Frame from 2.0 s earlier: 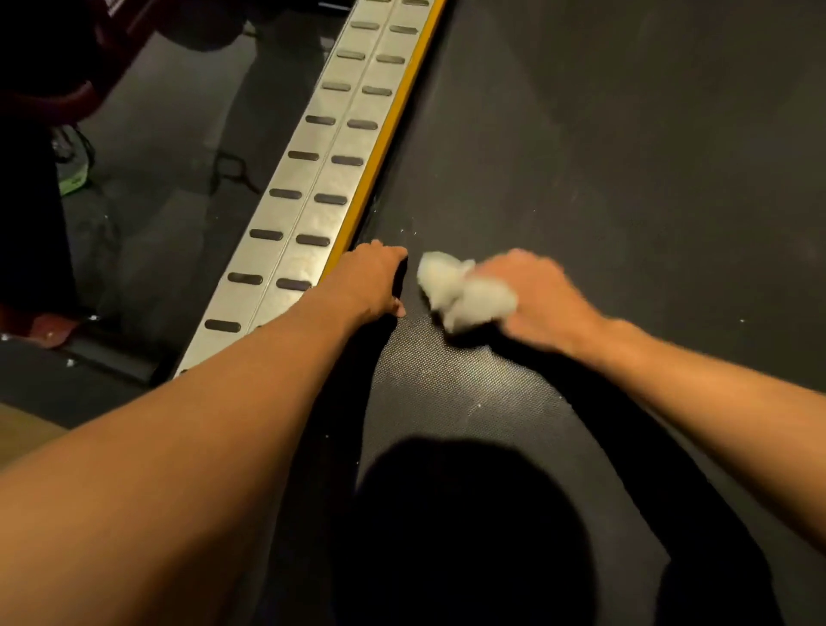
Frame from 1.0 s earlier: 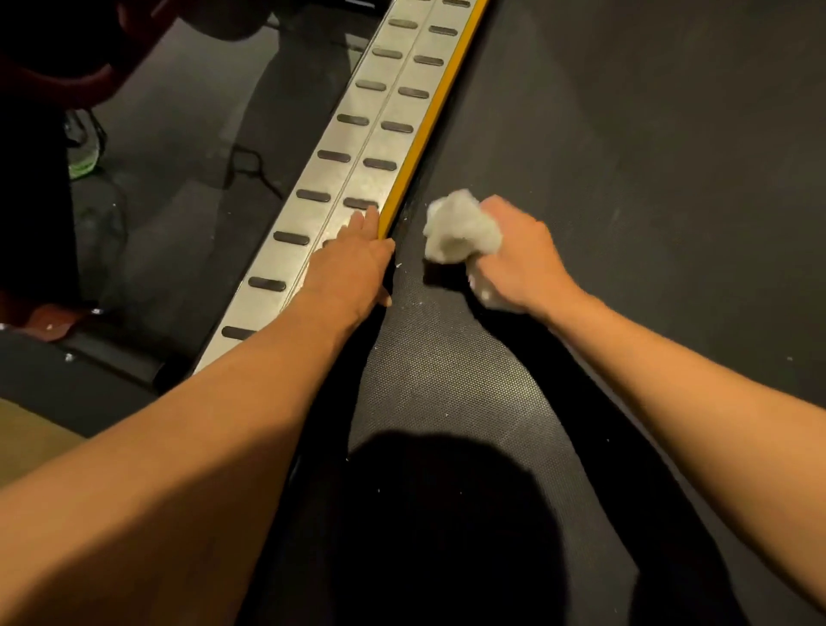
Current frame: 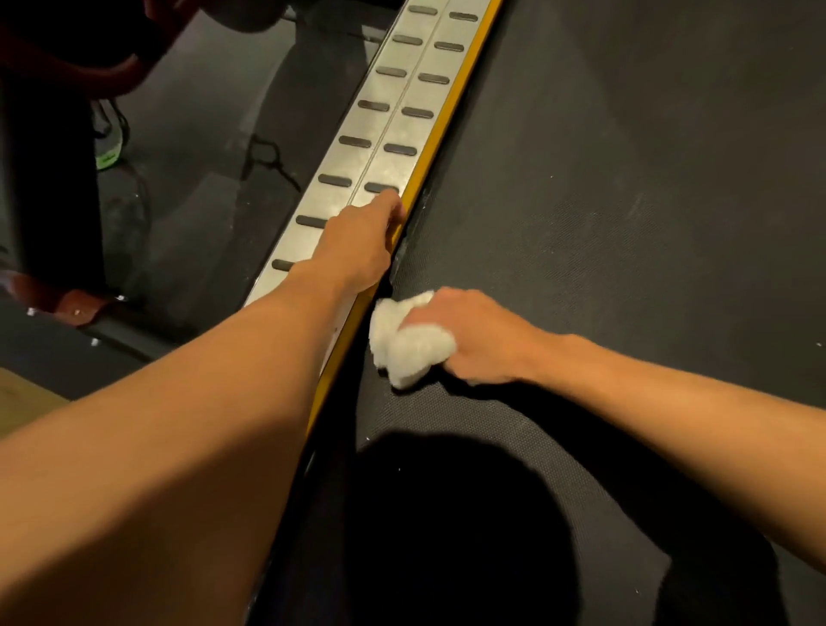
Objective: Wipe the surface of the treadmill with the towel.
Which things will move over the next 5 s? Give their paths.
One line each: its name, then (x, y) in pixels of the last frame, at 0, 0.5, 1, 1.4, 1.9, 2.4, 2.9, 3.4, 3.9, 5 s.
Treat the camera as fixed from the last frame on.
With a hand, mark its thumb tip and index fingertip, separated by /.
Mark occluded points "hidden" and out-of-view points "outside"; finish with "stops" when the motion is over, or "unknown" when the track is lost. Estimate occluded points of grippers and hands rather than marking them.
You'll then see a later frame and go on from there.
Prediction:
white towel: (408, 341) (412, 350) (411, 354) (388, 444) (396, 473) (390, 495) (375, 442) (392, 458) (499, 452) (688, 372)
left hand: (377, 246)/(401, 213) (378, 284)/(397, 247) (384, 294)/(388, 270) (372, 319)/(368, 288) (359, 344)/(360, 299) (346, 366)/(354, 311) (344, 357)/(359, 304) (359, 353)/(360, 312) (390, 352)/(386, 317) (574, 376)/(594, 342)
right hand: (447, 347)/(401, 331) (450, 360)/(403, 346) (451, 370)/(404, 347) (431, 449)/(380, 438) (439, 483)/(379, 473) (438, 503)/(379, 486) (412, 442)/(364, 435) (441, 462)/(377, 440) (543, 459)/(487, 429) (709, 407)/(674, 367)

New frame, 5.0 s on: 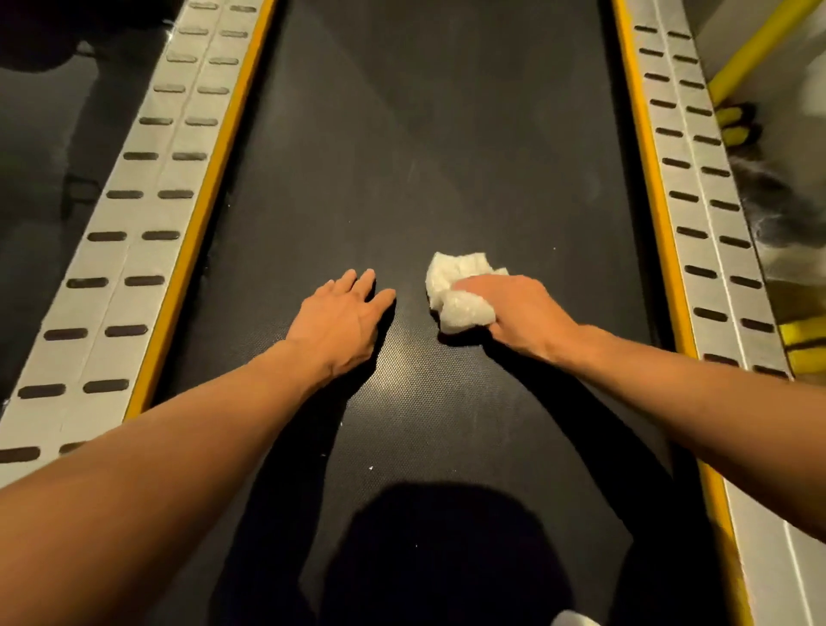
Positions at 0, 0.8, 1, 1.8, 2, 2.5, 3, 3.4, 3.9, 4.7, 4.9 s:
white towel: (460, 290) (532, 294) (555, 296) (567, 344) (543, 376) (506, 417) (450, 494) (419, 468) (479, 391) (396, 370) (401, 325)
left hand: (375, 316)/(388, 285) (437, 338)/(436, 306) (434, 359)/(432, 322) (430, 416)/(453, 353) (426, 409)/(452, 353) (417, 405)/(453, 350) (412, 398)/(453, 356) (382, 405)/(418, 366) (376, 403)/(416, 369) (303, 386)/(320, 361) (290, 392)/(308, 370)
right hand: (480, 313)/(449, 289) (559, 313)/(530, 294) (576, 327)/(557, 297) (588, 378)/(572, 344) (563, 411)/(545, 377) (520, 444)/(500, 405) (470, 539)/(442, 487) (443, 513)/(406, 458) (464, 415)/(505, 372) (420, 396)/(425, 367) (418, 363)/(425, 331)

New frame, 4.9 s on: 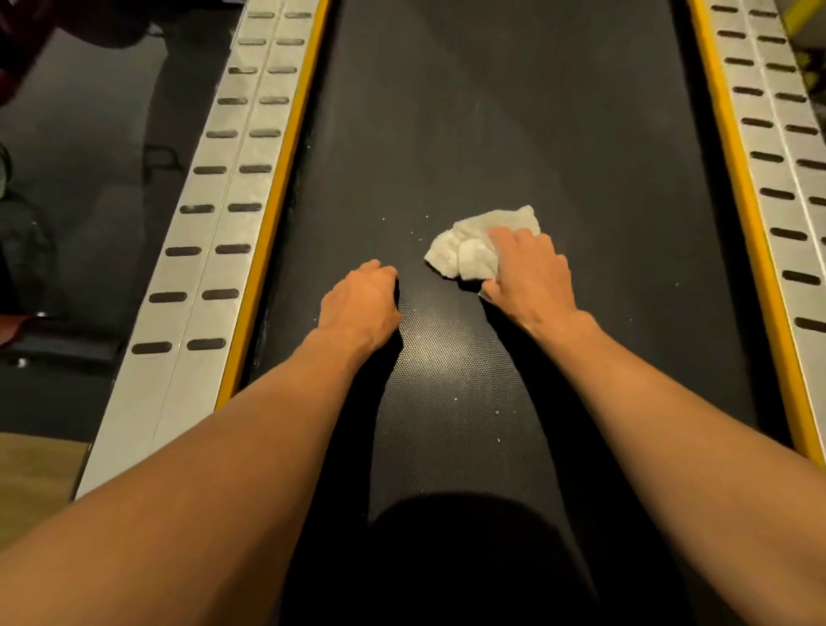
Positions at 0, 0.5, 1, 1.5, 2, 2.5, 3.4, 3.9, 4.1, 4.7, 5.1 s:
white towel: (478, 244) (439, 163) (414, 201) (375, 172) (318, 289) (284, 297) (286, 332) (299, 358) (288, 439) (288, 521) (406, 350)
left hand: (380, 301)/(391, 287) (366, 313)/(389, 267) (303, 295)/(314, 287) (298, 317)/(314, 276) (263, 303)/(275, 291) (250, 316)/(248, 307) (241, 378)/(240, 367) (228, 424)/(228, 394) (225, 444)/(225, 410) (238, 430)/(230, 402) (243, 458)/(235, 436)
right hand: (494, 279)/(501, 249) (455, 193)/(458, 184) (422, 223)/(432, 218) (389, 197)/(397, 196) (336, 295)/(352, 302) (317, 296)/(310, 293) (315, 336)/(317, 336) (336, 375)/(339, 385) (332, 441)/(323, 446) (324, 523)/(325, 533) (444, 377)/(435, 376)

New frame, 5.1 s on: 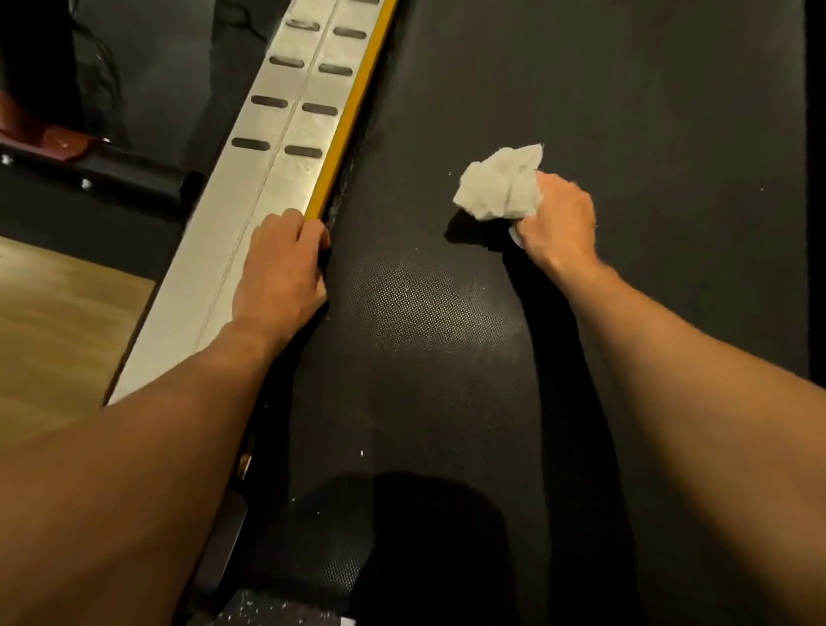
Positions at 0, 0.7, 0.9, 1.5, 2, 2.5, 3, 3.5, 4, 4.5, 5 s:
white towel: (499, 186) (468, 280) (583, 196) (533, 200) (611, 116) (399, 293) (370, 399) (370, 366) (369, 382) (575, 343) (733, 301)
left hand: (325, 265)/(322, 242) (317, 280)/(318, 238) (319, 283)/(318, 236) (319, 284)/(317, 238) (315, 289)/(316, 243) (310, 281)/(313, 245) (310, 272)/(313, 240) (321, 260)/(318, 241) (287, 286)/(292, 283) (486, 291)/(484, 281) (585, 326)/(596, 290)
right hand: (530, 219)/(524, 214) (499, 303)/(496, 297) (586, 239)/(585, 222) (554, 230)/(549, 215) (625, 148)/(617, 141) (436, 283)/(422, 277) (410, 385)/(403, 388) (405, 374)/(421, 379) (408, 377)/(394, 373) (585, 380)/(590, 366) (731, 328)/(739, 336)

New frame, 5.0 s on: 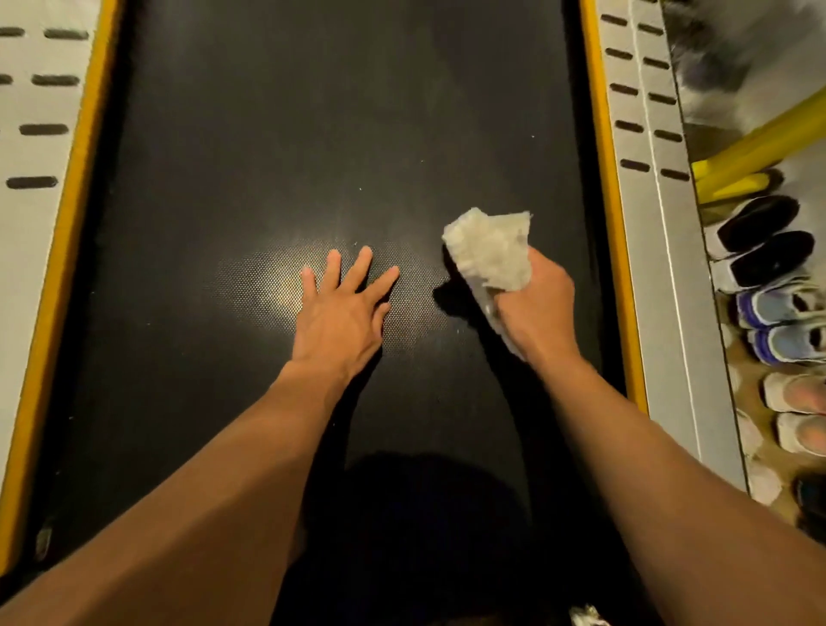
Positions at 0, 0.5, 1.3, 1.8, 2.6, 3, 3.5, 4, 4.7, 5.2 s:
white towel: (489, 253) (541, 187) (400, 156) (430, 242) (274, 157) (411, 324) (449, 419) (495, 430) (584, 430) (531, 461)
left hand: (386, 302)/(394, 264) (385, 293)/(395, 254) (379, 316)/(387, 270) (313, 289)/(314, 272) (304, 284)/(282, 240) (306, 275)/(320, 248) (364, 375)/(369, 350) (415, 417)/(428, 386) (442, 447)/(451, 399) (422, 474)/(436, 425)
right hand: (494, 277)/(499, 283) (549, 200)/(539, 197) (413, 170)/(416, 183) (456, 257)/(454, 268) (309, 158)/(303, 158) (443, 329)/(428, 328) (474, 419)/(456, 412) (516, 445)/(507, 424) (593, 463)/(602, 444) (548, 491)/(548, 472)

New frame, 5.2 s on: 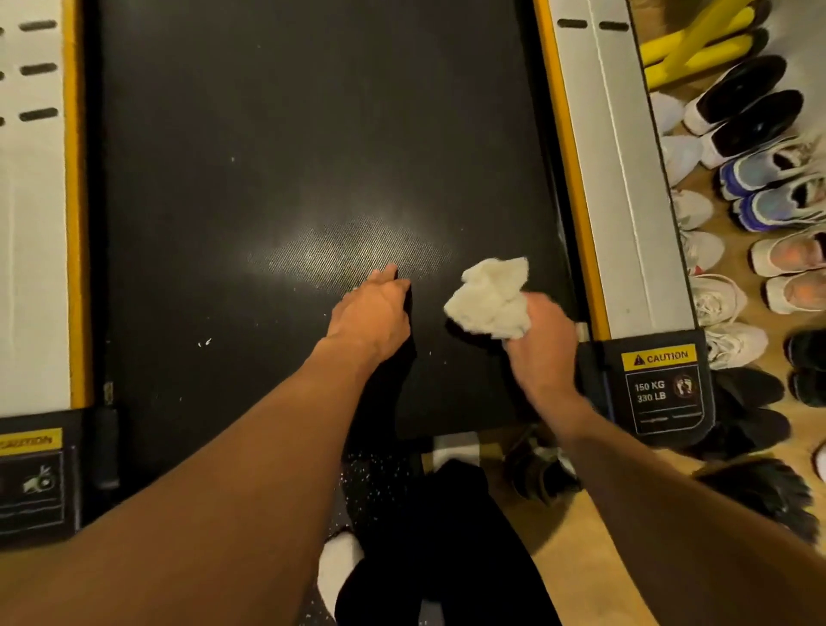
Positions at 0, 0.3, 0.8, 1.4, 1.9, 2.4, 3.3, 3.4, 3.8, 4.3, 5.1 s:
white towel: (490, 299) (492, 264) (377, 250) (315, 265) (357, 251) (262, 202) (209, 433) (215, 403) (202, 530) (228, 506) (330, 187)
left hand: (393, 311)/(404, 278) (362, 338)/(371, 306) (281, 361)/(267, 311) (230, 356)/(230, 316) (253, 379)/(240, 317) (224, 346)/(215, 304) (118, 382)/(138, 354) (138, 395)/(152, 360) (143, 424)/(158, 372) (166, 415)/(163, 365) (238, 372)/(235, 336)
right hand: (506, 321)/(506, 307) (491, 282)/(488, 283) (393, 265)/(393, 264) (338, 284)/(333, 281) (360, 271)/(373, 271) (288, 222)/(281, 215) (250, 422)/(219, 420) (251, 392)/(228, 387) (248, 506)/(215, 499) (264, 495)/(239, 484) (350, 220)/(349, 206)

